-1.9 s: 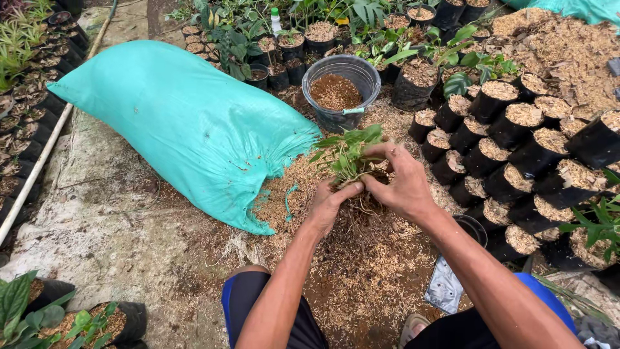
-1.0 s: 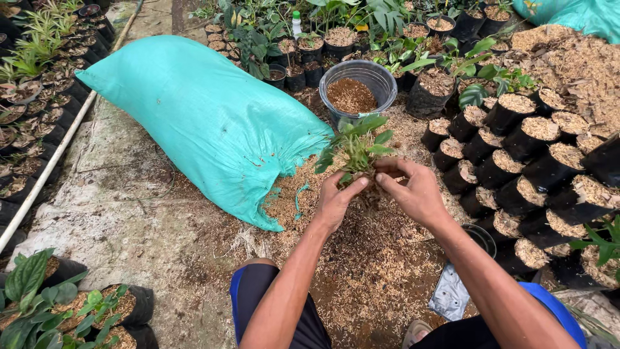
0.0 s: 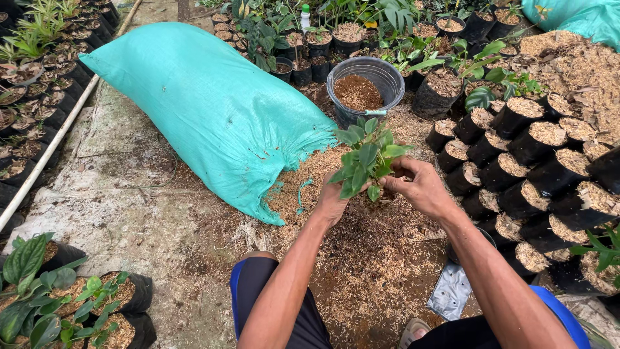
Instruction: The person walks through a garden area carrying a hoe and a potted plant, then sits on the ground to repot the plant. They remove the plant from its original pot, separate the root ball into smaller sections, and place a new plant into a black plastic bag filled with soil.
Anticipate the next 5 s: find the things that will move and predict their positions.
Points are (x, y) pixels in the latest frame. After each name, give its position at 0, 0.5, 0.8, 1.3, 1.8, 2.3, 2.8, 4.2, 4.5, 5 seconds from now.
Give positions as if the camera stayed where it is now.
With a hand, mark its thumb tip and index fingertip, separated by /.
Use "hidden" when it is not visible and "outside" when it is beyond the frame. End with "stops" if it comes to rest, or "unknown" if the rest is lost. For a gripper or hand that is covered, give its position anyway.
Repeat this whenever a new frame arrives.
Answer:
larger leafy plant clump with roots: (368, 163) (374, 166) (375, 163) (387, 157) (391, 155) (380, 160) (381, 162) (380, 163) stops

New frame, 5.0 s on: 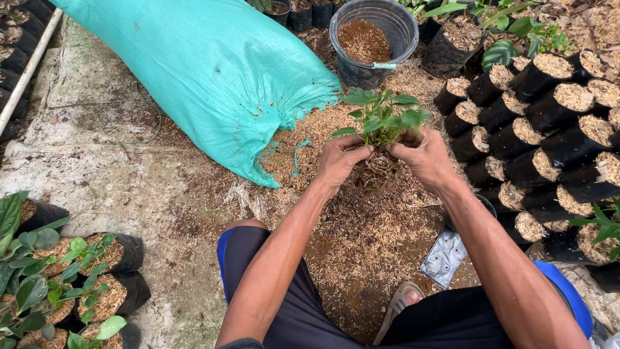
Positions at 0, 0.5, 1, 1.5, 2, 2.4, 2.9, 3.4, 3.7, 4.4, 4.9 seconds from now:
larger leafy plant clump with roots: (381, 126) (371, 114) (382, 115) (375, 119) (364, 119) (367, 122) (371, 126) (369, 125) (366, 126) (368, 127) (372, 129)
left hand: (372, 152)/(371, 142) (368, 145)/(360, 131) (371, 139)/(365, 123) (374, 145)/(371, 132) (372, 140)/(361, 127) (373, 144)/(365, 134) (376, 148)/(365, 133) (378, 149)/(365, 131) (375, 148)/(369, 137) (377, 151)/(368, 142) (376, 151)/(370, 144)
right hand: (387, 150)/(389, 144) (376, 146)/(386, 131) (398, 135)/(395, 124) (391, 135)/(383, 132) (380, 141)/(386, 130) (377, 149)/(386, 138) (376, 147)/(393, 143) (379, 149)/(387, 140) (386, 147)/(387, 145) (381, 152)/(383, 141) (382, 151)/(381, 146)

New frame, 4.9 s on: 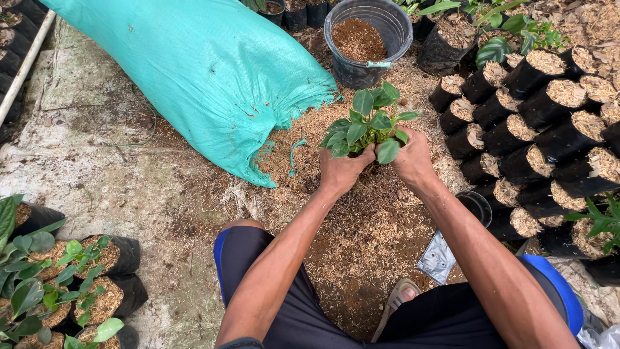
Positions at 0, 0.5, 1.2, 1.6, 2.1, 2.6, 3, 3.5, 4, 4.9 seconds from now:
larger leafy plant clump with roots: (368, 128) (364, 128) (361, 125) (367, 125) (370, 128) (374, 121) (382, 129) (386, 126) stops
left hand: (373, 150)/(366, 143) (368, 149)/(361, 143) (362, 141)/(358, 137) (368, 153)/(360, 141) (375, 152)/(367, 139) (377, 144)/(371, 131) (373, 149)/(370, 136) (375, 146)/(371, 135) (376, 150)/(369, 131) (372, 146)/(366, 134)
right hand: (378, 150)/(378, 144) (369, 150)/(373, 145) (376, 150)/(374, 140) (377, 150)/(376, 143) (413, 126)/(417, 124) (386, 145)/(385, 128) (380, 156)/(381, 143) (385, 146)/(386, 134) (385, 146)/(386, 129) (388, 145)/(386, 138)

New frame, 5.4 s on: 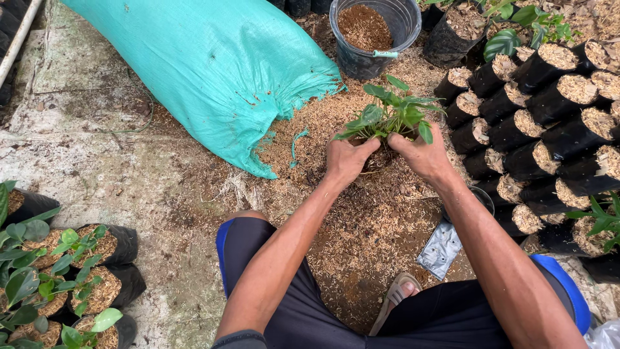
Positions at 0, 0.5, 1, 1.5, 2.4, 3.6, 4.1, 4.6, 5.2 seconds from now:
larger leafy plant clump with roots: (395, 118) (409, 120) (415, 125) (418, 128) (405, 136) (429, 126) (506, 91) (454, 95) (394, 116)
smaller leafy plant division with roots: hidden (369, 123) (370, 119) (371, 120) (360, 117) (306, 103) (265, 117) (303, 175) (306, 170)
left hand: (378, 144)/(373, 129) (380, 142)/(373, 128) (382, 141)/(374, 123) (381, 140)/(379, 129) (374, 133)/(367, 136) (321, 112)/(314, 107) (277, 118)/(268, 118) (298, 187)/(289, 178) (383, 138)/(374, 116)
right hand: (392, 138)/(393, 133) (392, 136)/(395, 135) (389, 144)/(395, 132) (389, 145)/(392, 133) (384, 154)/(388, 130) (409, 150)/(411, 128) (476, 120)/(481, 91) (431, 125)/(434, 89) (392, 141)/(387, 125)

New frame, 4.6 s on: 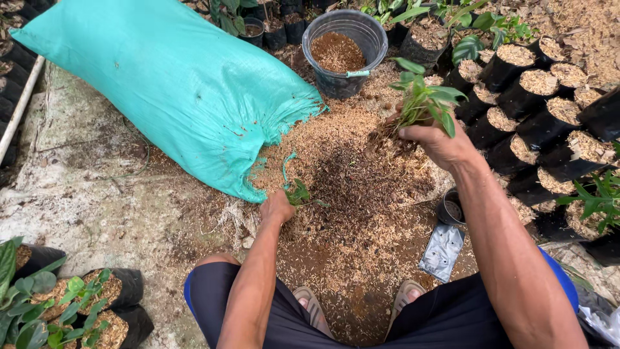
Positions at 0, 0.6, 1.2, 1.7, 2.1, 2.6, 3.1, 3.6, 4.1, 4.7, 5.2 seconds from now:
larger leafy plant clump with roots: (418, 105) (367, 130) (359, 137) (359, 130) (364, 136) (359, 132) (353, 130) (348, 128) (349, 135) (359, 133) (361, 131)
left hand: (293, 207)/(284, 200) (360, 152)/(351, 132) (355, 158)/(348, 141) (351, 152)/(347, 141) (357, 157)/(353, 145) (354, 152)/(349, 145) (357, 154)/(356, 147) (351, 149)/(350, 140) (352, 158)/(347, 146) (360, 156)/(359, 149) (353, 152)/(353, 144)
right hand: (402, 135)/(401, 101) (370, 154)/(364, 140) (360, 153)/(360, 147) (358, 153)/(359, 132) (359, 153)/(366, 143) (364, 156)/(366, 132) (367, 147)/(368, 131) (365, 154)/(362, 136) (360, 156)/(361, 145) (365, 150)/(364, 150) (361, 155)/(361, 145)

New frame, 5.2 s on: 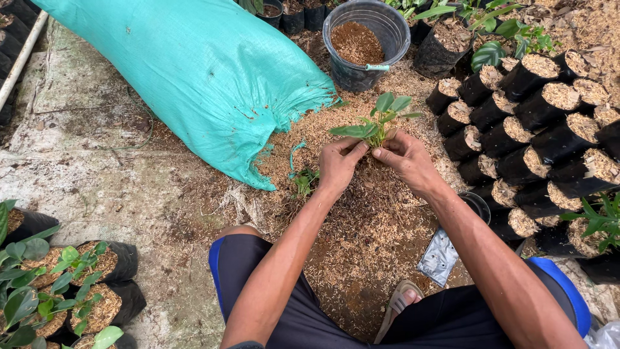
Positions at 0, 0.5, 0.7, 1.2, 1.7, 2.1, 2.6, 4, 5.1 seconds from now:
larger leafy plant clump with roots: (378, 128) (402, 119) (422, 123) (446, 161) (441, 170) (441, 170) (441, 170) (441, 170) hidden
smaller leafy plant division with roots: (304, 182) (304, 182) (304, 182) (304, 182) (304, 182) (304, 182) (304, 182) (305, 147) (352, 107)
tiny single-leaf sprig: hidden hidden hidden (408, 154) (408, 154) (384, 155) (353, 162) outside hidden
left hand: (365, 149)/(365, 141) (372, 156)/(365, 130) (351, 144)/(345, 123) (297, 126)/(292, 111) (317, 142)/(314, 129) (297, 181)/(293, 169) (305, 228)/(287, 202) (297, 156)/(295, 151) (350, 136)/(353, 123)
right hand: (374, 153)/(374, 142) (399, 142)/(407, 128) (422, 143)/(429, 134) (441, 176)/(450, 174) (398, 171)/(403, 166) (392, 165)/(388, 160) (368, 172)/(365, 165) outside (474, 196)/(473, 168)

